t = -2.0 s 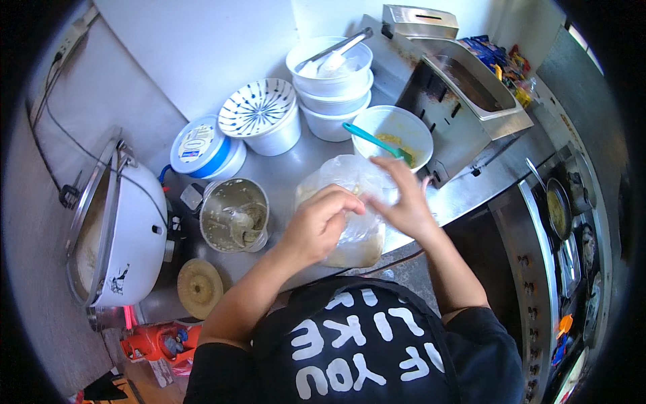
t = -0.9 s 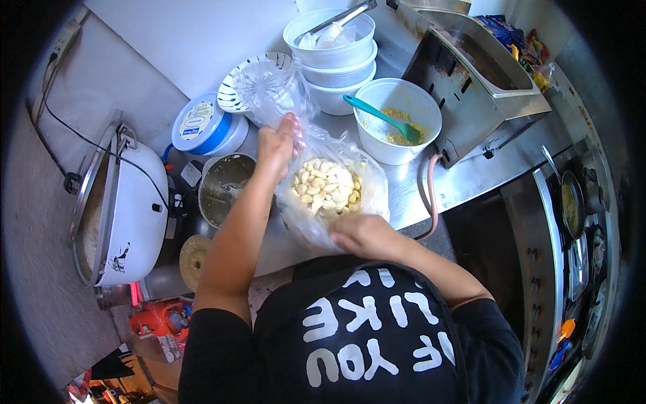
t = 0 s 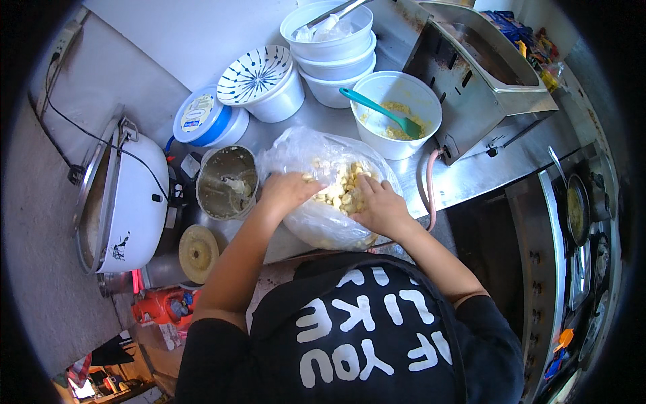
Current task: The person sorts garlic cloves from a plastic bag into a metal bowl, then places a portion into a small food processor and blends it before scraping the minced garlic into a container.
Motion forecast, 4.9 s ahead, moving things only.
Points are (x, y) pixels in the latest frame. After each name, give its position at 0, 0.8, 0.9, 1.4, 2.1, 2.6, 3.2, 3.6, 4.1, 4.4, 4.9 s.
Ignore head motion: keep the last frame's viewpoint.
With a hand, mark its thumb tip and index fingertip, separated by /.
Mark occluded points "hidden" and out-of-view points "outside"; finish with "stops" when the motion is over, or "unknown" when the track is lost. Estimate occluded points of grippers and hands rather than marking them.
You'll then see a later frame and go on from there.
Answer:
large clear plastic bag of garlic: (331, 190) (326, 186) (326, 184) (327, 187) (312, 192) stops
small clear plastic bag: hidden hidden hidden (319, 178) (331, 157) (227, 188) (219, 199) (218, 196) (207, 181) (198, 170) (210, 151)
left hand: (321, 193)/(303, 185) (301, 198)/(304, 183) (305, 193)/(307, 182) (299, 163)/(298, 162) (300, 116)/(307, 119) (156, 155)/(166, 155) (204, 157)/(204, 156) (201, 191)/(202, 178) (182, 150)/(186, 148) (179, 134)/(179, 124) (199, 179)/(205, 166)
right hand: (356, 218)/(365, 172) (318, 165)/(318, 121) (320, 151)/(324, 121) (338, 236)/(332, 235) (346, 216)/(369, 147) (243, 244)/(231, 178) (222, 186)/(209, 197) (235, 170)/(215, 181) (248, 175)/(250, 182) (214, 159)/(223, 133) (199, 145)/(201, 147)

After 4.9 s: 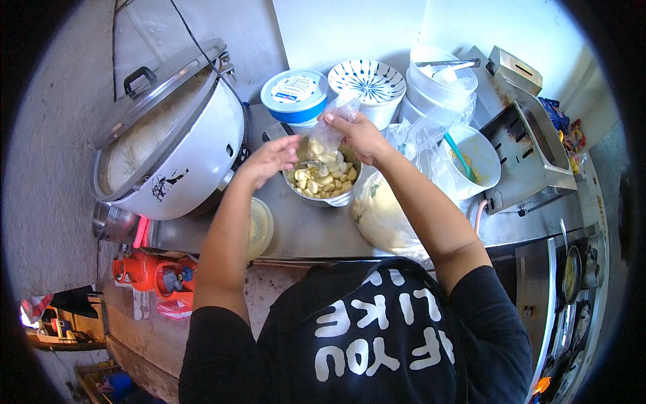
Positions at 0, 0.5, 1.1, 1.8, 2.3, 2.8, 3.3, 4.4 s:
large clear plastic bag of garlic: (396, 207) (396, 207) (396, 207) (414, 199) (395, 204) (403, 192) (391, 205) (404, 197)
small clear plastic bag: (333, 126) (327, 133) (498, 153) (408, 222) (406, 170) hidden hidden hidden
left hand: (297, 149)/(298, 139) (294, 128)/(295, 124) (413, 190)/(425, 188) (405, 225)/(404, 211) (373, 199)/(367, 188) (394, 186)/(383, 174) (387, 203)/(379, 193) (395, 163)/(403, 164)
right hand: (326, 116)/(320, 119) (337, 124)/(336, 117) (479, 154)/(495, 148) (419, 224)/(410, 200) (405, 185)/(405, 170) (406, 196)/(404, 179) (390, 204)/(392, 193) (408, 163)/(401, 161)

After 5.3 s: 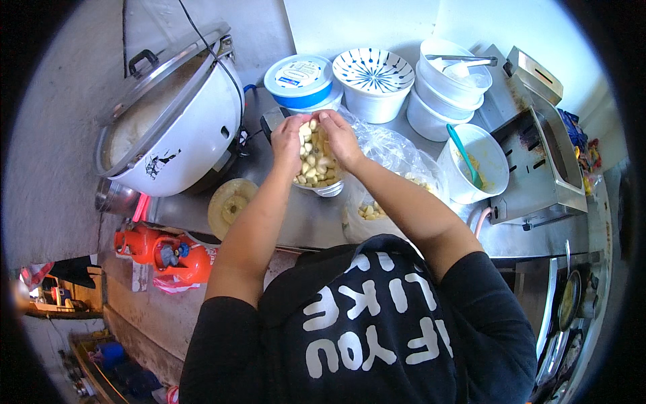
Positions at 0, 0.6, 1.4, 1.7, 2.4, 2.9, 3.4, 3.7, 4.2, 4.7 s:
large clear plastic bag of garlic: (389, 192) (389, 192) (402, 202) (405, 208) (398, 215) (388, 219) (397, 214) (400, 200) (412, 194) (417, 195)
handful of peeled garlic cloves: hidden hidden hidden hidden hidden hidden (372, 217) (352, 173) hidden hidden
left hand: (300, 117)/(307, 117) (323, 139)/(323, 136) (386, 188)/(382, 182) (407, 219)/(407, 210) (387, 235)/(391, 217) (379, 226)/(383, 218) (390, 204)/(387, 205) (365, 152)/(369, 153) (318, 142)/(311, 129) (395, 207)/(406, 194)
right hand: (321, 117)/(312, 118) (395, 184)/(397, 176) (408, 233)/(404, 231) (425, 254)/(426, 249) (427, 247)/(429, 242) (421, 197)/(413, 153) (391, 179)/(382, 160) (416, 127)/(412, 125) (444, 100)/(440, 101) (448, 129)/(459, 117)

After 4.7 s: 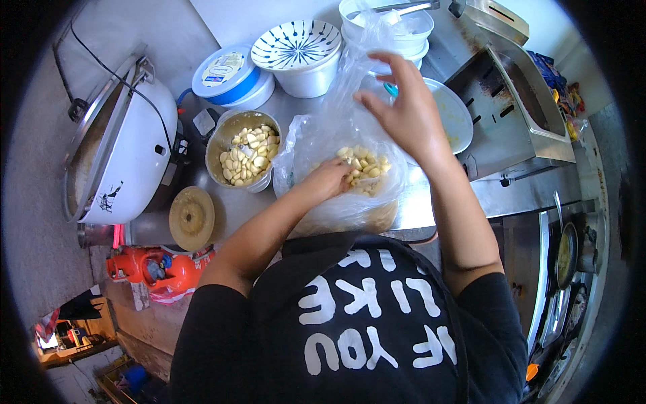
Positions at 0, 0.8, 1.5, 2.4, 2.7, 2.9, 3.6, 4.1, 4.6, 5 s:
large clear plastic bag of garlic: (345, 174) (349, 196) (354, 192) (351, 179) (342, 179) (348, 184) (348, 184) (348, 184) (348, 184) (361, 185)
small clear plastic bag: hidden hidden hidden hidden hidden hidden hidden (422, 119) (514, 303) (474, 343)
left hand: (346, 183)/(356, 167) (359, 199)/(364, 186) (356, 197)/(362, 188) (233, 122)/(236, 119) (226, 120)/(233, 118) (219, 117)/(231, 113) (229, 121)/(235, 117) (244, 105)/(245, 107) (343, 145)/(348, 139) (347, 146)/(342, 131)
right hand: (365, 91)/(378, 73) (381, 226)/(376, 212) (385, 209)/(379, 196) (335, 130)/(337, 127) (315, 203)/(308, 198) (283, 153)/(273, 120) (266, 97)/(269, 95) (447, 34)/(423, 40) (544, 271)/(536, 266) (480, 320)/(489, 311)

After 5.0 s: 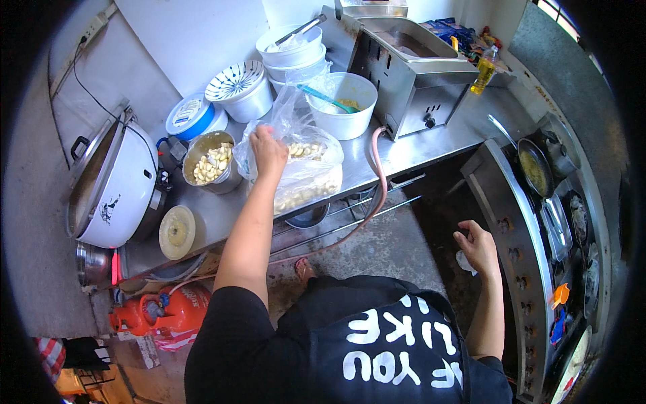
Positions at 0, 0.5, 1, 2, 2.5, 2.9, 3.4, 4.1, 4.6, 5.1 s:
large clear plastic bag of garlic: (301, 167) (291, 170) (298, 183) (292, 183) (288, 178) (288, 175) (292, 171) (291, 176) (291, 175) (285, 173)
handful of peeled garlic cloves: hidden hidden hidden (280, 172) (255, 150) (203, 144) hidden hidden hidden hidden
left hand: (279, 139)/(273, 130) (314, 205)/(318, 198) (291, 166)/(296, 162) (279, 175)/(279, 166) (253, 142)/(255, 139) (204, 139)/(203, 137) (279, 177)/(283, 172) (291, 165)/(296, 148) (286, 170)/(286, 162) (215, 140)/(213, 138)
right hand: (457, 235)/(463, 225) (316, 176)/(317, 147) (319, 187)/(326, 169) (322, 171)/(317, 155) stops

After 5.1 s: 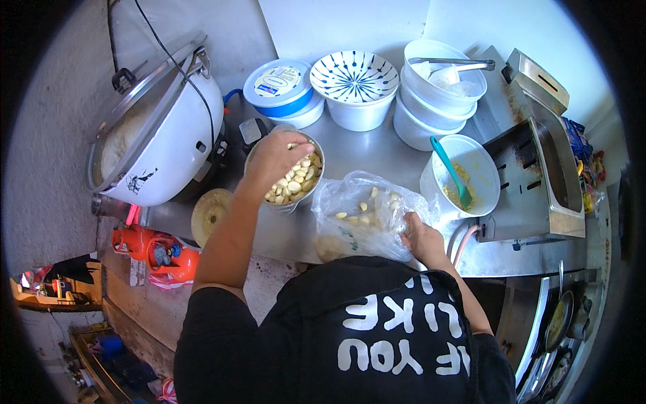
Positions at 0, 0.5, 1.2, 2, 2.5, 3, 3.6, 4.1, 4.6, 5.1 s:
small clear plastic bag: hidden hidden hidden (425, 286) (404, 321) (381, 401) outside outside outside outside
left hand: (308, 151)/(307, 144) (357, 213)/(363, 211) (340, 221)/(346, 214) (278, 141)/(280, 139) (285, 145)/(284, 147) (341, 218)/(335, 210) outside outside outside outside
right hand: (401, 235)/(407, 217) (401, 234)/(408, 217) (401, 230)/(407, 211) (422, 255)/(432, 236) (410, 293)/(422, 278) (413, 375)/(423, 369) outside outside outside outside

